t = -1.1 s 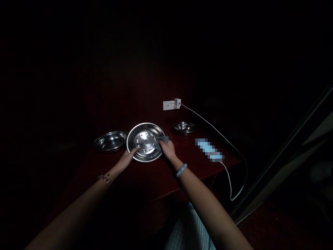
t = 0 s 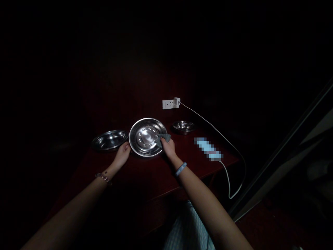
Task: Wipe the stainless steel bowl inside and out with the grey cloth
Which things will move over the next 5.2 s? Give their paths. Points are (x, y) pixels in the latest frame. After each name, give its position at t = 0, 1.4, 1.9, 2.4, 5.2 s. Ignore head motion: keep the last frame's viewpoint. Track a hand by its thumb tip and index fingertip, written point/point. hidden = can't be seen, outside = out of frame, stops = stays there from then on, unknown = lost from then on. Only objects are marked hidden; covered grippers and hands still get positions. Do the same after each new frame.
stainless steel bowl: (148, 138) (149, 138) (145, 141) (144, 143) (147, 151)
grey cloth: (163, 139) (164, 140) (160, 140) (160, 141) (164, 155)
left hand: (135, 142)/(133, 145) (129, 138)/(130, 143) (138, 148)/(137, 141) (137, 145)/(137, 143) (132, 159)/(136, 162)
right hand: (161, 138)/(159, 138) (162, 139)/(160, 139) (159, 139)/(157, 139) (158, 140)/(157, 141) (162, 154)/(160, 153)

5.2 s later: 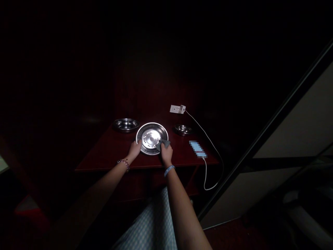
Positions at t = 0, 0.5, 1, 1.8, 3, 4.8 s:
grey cloth: (163, 144) (170, 142) (169, 140) (158, 137) (158, 138) (150, 140)
right hand: (162, 143)/(161, 143) (170, 140)/(175, 143) (170, 139)/(171, 138) (159, 141)/(158, 134) (161, 142)/(157, 136) (151, 144)/(152, 136)

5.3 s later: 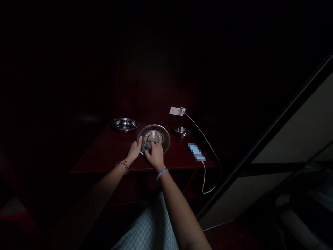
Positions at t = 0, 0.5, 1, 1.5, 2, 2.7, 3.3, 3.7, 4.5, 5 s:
stainless steel bowl: (153, 141) (155, 142) (155, 142) (154, 142) (155, 142) (154, 142) (154, 142) (154, 142) (153, 141) (147, 134)
grey cloth: (146, 147) (149, 146) (149, 146) (148, 146) (148, 146) (148, 146) (148, 146) (148, 146) (148, 146) (170, 143)
left hand: (142, 136)/(145, 142) (144, 137)/(147, 142) (143, 137)/(147, 142) (143, 137)/(147, 143) (144, 137)/(147, 143) (144, 137)/(146, 143) (143, 137)/(147, 143) (143, 137)/(147, 143) (142, 137)/(145, 144) (135, 135)/(140, 142)
right hand: (147, 149)/(148, 144) (149, 147)/(154, 137) (149, 148)/(153, 137) (149, 148)/(152, 138) (149, 148)/(153, 138) (149, 148)/(151, 138) (149, 148)/(152, 138) (149, 148)/(152, 138) (151, 147)/(151, 139) (174, 146)/(177, 143)

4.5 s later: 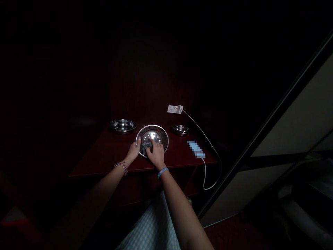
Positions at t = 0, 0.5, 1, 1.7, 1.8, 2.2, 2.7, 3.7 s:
stainless steel bowl: (152, 141) (145, 134) (146, 136) (150, 136) (150, 136) (152, 135) (151, 137) (150, 138)
grey cloth: (147, 146) (169, 142) (156, 143) (159, 143) stops
left hand: (140, 137)/(144, 144) (133, 135)/(138, 142) (135, 134)/(140, 138) (138, 135)/(141, 133) (139, 135)/(141, 133) (149, 142)/(149, 138) (144, 145)/(145, 145) unknown
right hand: (149, 147)/(150, 138) (173, 145)/(176, 141) (157, 143)/(164, 137) (155, 142)/(156, 142) (156, 142)/(156, 143) (158, 142)/(157, 143) stops

